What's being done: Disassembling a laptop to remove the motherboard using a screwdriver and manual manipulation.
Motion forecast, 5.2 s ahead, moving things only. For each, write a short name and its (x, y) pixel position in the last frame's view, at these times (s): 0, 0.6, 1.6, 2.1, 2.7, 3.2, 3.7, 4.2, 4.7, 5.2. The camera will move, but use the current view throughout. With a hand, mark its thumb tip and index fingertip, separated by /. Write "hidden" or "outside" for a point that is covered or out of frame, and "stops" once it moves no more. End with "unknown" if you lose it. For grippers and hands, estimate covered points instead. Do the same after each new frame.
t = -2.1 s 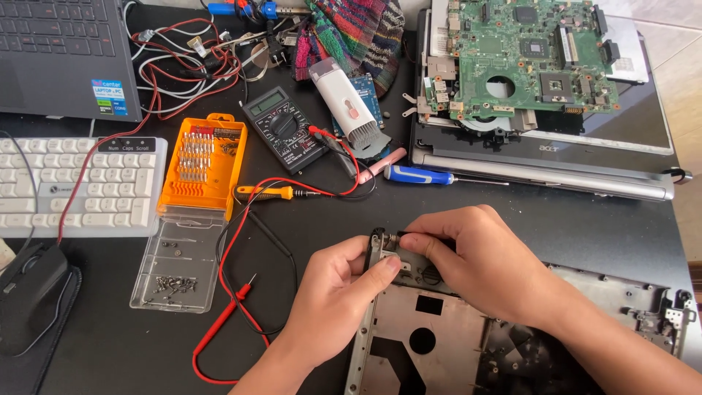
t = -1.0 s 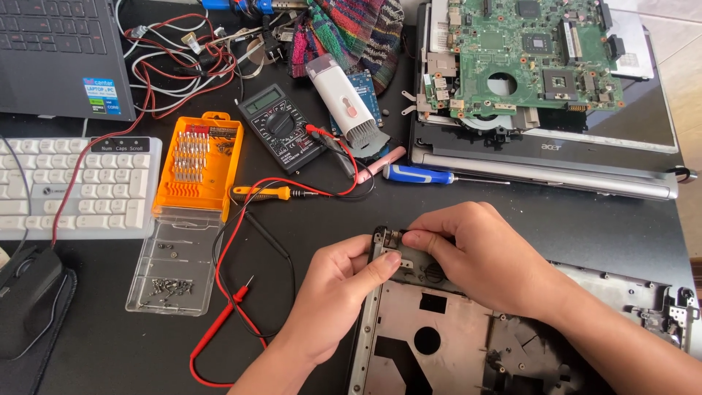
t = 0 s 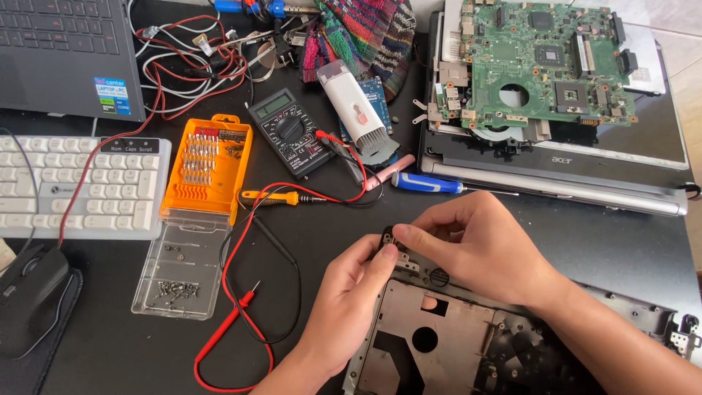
laptop bottom chassis: (494, 340) (483, 337) (432, 290) (423, 265) (416, 264) (413, 267) (403, 267) (396, 266) (391, 267) (390, 266)
metal hinge bracket: (370, 313) (361, 308) (362, 318) (372, 219) (367, 223) (365, 222) (357, 224) (351, 225) stops
left hand: (392, 246)/(398, 273) (401, 243)/(378, 272) (390, 216)/(388, 235) (383, 220)/(373, 243) (379, 222)/(360, 245) (377, 221)/(368, 246) (367, 222)/(359, 248) (361, 223)/(347, 251) (357, 224)/(344, 252) (358, 226)/(341, 252)
right hand: (396, 231)/(408, 263) (393, 226)/(398, 252) (186, 290)/(181, 283) (182, 288)/(201, 302) (186, 306)/(206, 307) (197, 313)/(189, 302) (179, 341)/(189, 303) (163, 346)/(172, 306) (175, 334)/(219, 328) (191, 314)/(207, 299)

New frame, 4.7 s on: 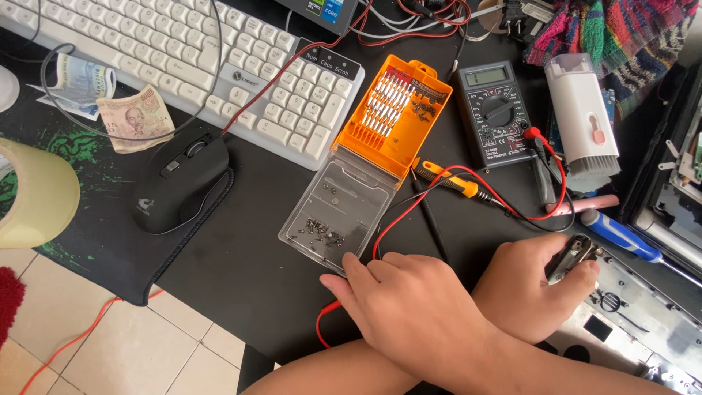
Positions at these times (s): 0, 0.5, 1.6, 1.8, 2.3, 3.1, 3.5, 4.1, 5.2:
laptop bottom chassis: (631, 335) (631, 333) (628, 325) (628, 322) (625, 317) (620, 317) (623, 319) (627, 322) outside
metal hinge bracket: (571, 259) (569, 259) (567, 253) (568, 250) (565, 246) (560, 249) (560, 249) (560, 248) (500, 366)
left hand: (590, 263)/(543, 281) (591, 266)/(540, 280) (587, 260)/(540, 279) (586, 258)/(537, 279) (584, 255)/(542, 276) (580, 257)/(547, 279) (581, 255)/(539, 274) (578, 255)/(592, 249) (498, 233)/(483, 235)
right hand: (327, 283)/(374, 298) (345, 269)/(360, 259) (360, 275)/(368, 287) (361, 274)/(368, 287) (358, 271)/(350, 262) (348, 280)/(334, 245) (368, 258)/(373, 274) (365, 247)/(371, 271) (498, 243)/(490, 241)

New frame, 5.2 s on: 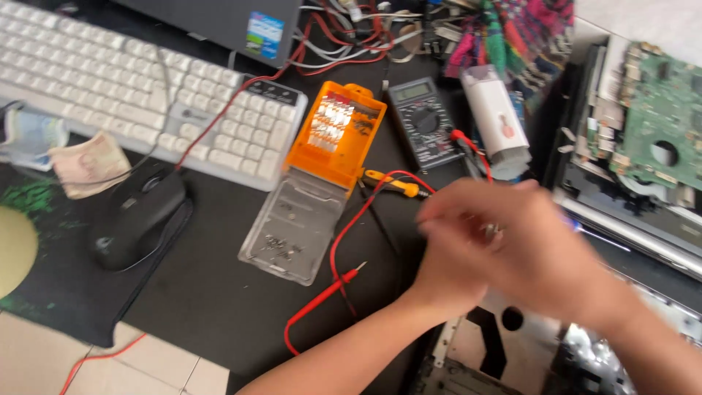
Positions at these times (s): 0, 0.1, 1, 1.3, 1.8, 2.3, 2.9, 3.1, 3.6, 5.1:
laptop bottom chassis: (559, 351) (572, 343) (627, 356) (637, 359) (643, 358) (630, 369) (634, 362) (629, 362) (624, 357) (609, 363)
metal hinge bracket: (445, 338) (454, 331) (533, 262) (543, 259) (550, 257) (547, 262) (548, 284) stops
left hand: (437, 224)/(426, 228) (508, 233)/(481, 256) (542, 260)/(523, 282) (551, 263)/(530, 285) (556, 262)/(541, 283) (554, 263)/(549, 269) (509, 318)/(494, 289) (471, 360)/(485, 310) (457, 347)/(464, 343) (469, 346)/(467, 326)
right hand: (429, 230)/(423, 230) (493, 209)/(491, 215) (526, 230)/(527, 250) (554, 235)/(540, 246) (571, 227)/(554, 235) (576, 238)/(583, 238) (573, 231)/(579, 230) (574, 224)/(579, 221) (571, 219)/(576, 219) (578, 232)/(583, 229)

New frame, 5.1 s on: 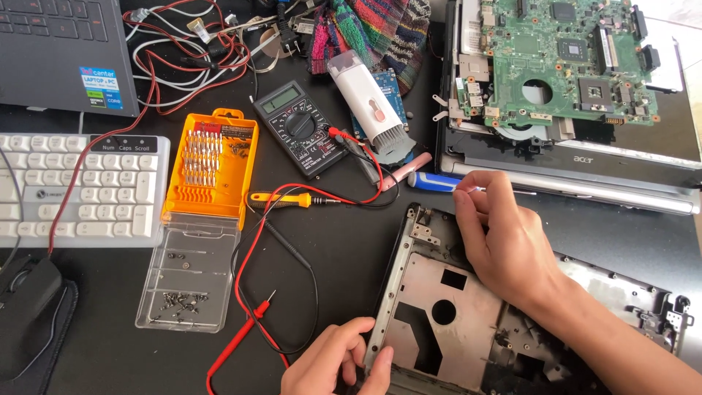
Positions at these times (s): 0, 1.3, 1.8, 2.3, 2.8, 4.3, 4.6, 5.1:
laptop bottom chassis: (510, 327) (496, 323) (505, 343) (511, 355) (510, 364) (523, 391) (522, 372) (524, 353)
metal hinge bracket: (394, 285) (382, 279) (388, 299) (393, 310) (391, 329) (403, 353) (404, 338) (416, 299)
left hand: (385, 346)/(379, 328) (386, 288)/(376, 255) (384, 310)/(384, 281) (393, 313)/(395, 319) (381, 286)/(389, 309) (395, 317)/(397, 341) (390, 270)/(397, 290) (403, 242)/(419, 247)
right hand: (463, 202)/(468, 196) (420, 210)/(423, 213) (408, 251)/(401, 242) (395, 293)/(393, 243) (415, 273)/(414, 259) (423, 316)/(425, 288) (423, 299)/(456, 188) (465, 245)/(458, 240)

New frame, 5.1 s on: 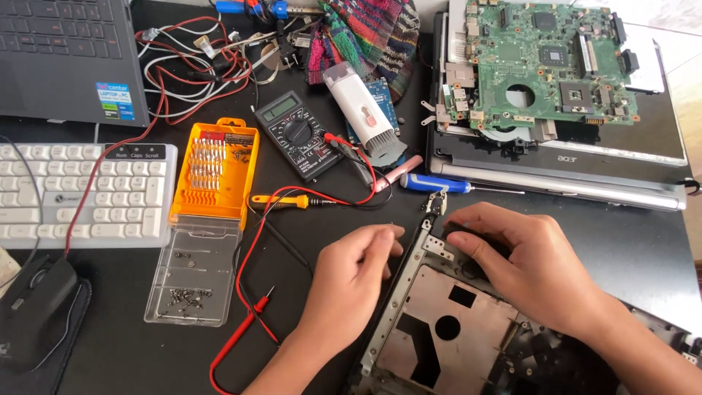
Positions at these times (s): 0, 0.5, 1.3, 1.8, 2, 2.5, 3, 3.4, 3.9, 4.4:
laptop bottom chassis: (510, 342) (503, 344) (504, 346) (547, 347) (576, 355) (559, 360) (556, 361) (507, 345) (502, 327) (508, 317)
metal hinge bracket: (401, 287) (408, 265) (374, 255) (391, 253) (446, 261) (493, 227) (528, 225) (506, 216) stops
left hand: (392, 238)/(409, 244) (415, 275)/(426, 259) (386, 271)/(405, 257) (402, 285)/(398, 266) (444, 318)/(422, 271) (488, 223)/(492, 237) (512, 223)/(523, 215) (425, 174)/(437, 163) (387, 269)/(399, 261) (402, 293)/(405, 277)
right hand: (452, 241)/(446, 237) (441, 263)/(443, 253) (447, 250)/(439, 230) (504, 234)/(485, 234) (525, 245)/(508, 241) (494, 274)/(480, 268) (482, 273)/(467, 266) (406, 253)/(401, 251) (390, 248)/(381, 237) (627, 272)/(621, 261)

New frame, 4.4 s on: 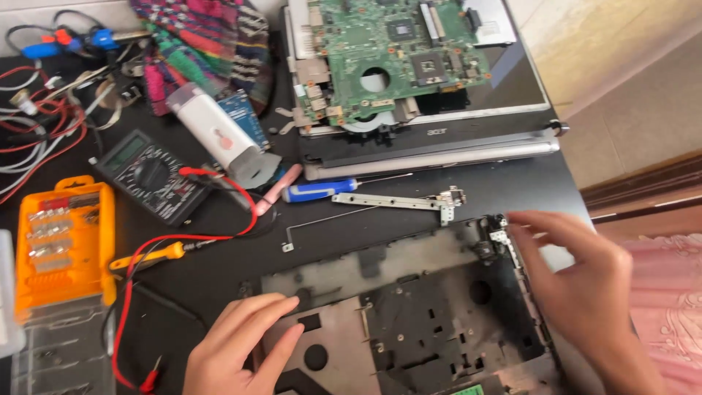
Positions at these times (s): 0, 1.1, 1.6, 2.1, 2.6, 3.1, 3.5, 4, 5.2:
laptop bottom chassis: (400, 318) (392, 305) (375, 315) (372, 332) (372, 332) (372, 332) (372, 332) (372, 332) (358, 355)
left hand: (297, 323)/(297, 304) (302, 337)/(301, 318) (286, 346)/(295, 327) (281, 347)/(290, 336) (291, 347)/(296, 334) (298, 352)/(296, 338) (253, 378)/(272, 360) (270, 350)/(284, 339) (237, 355)/(236, 318)
right hand: (507, 234)/(500, 224) (493, 206)/(493, 189) (192, 221)/(212, 234) (199, 212)/(214, 228) (280, 295)/(277, 283) (306, 347)/(308, 309) (273, 367)/(268, 342) (264, 364)/(249, 343) (250, 288)/(249, 289)

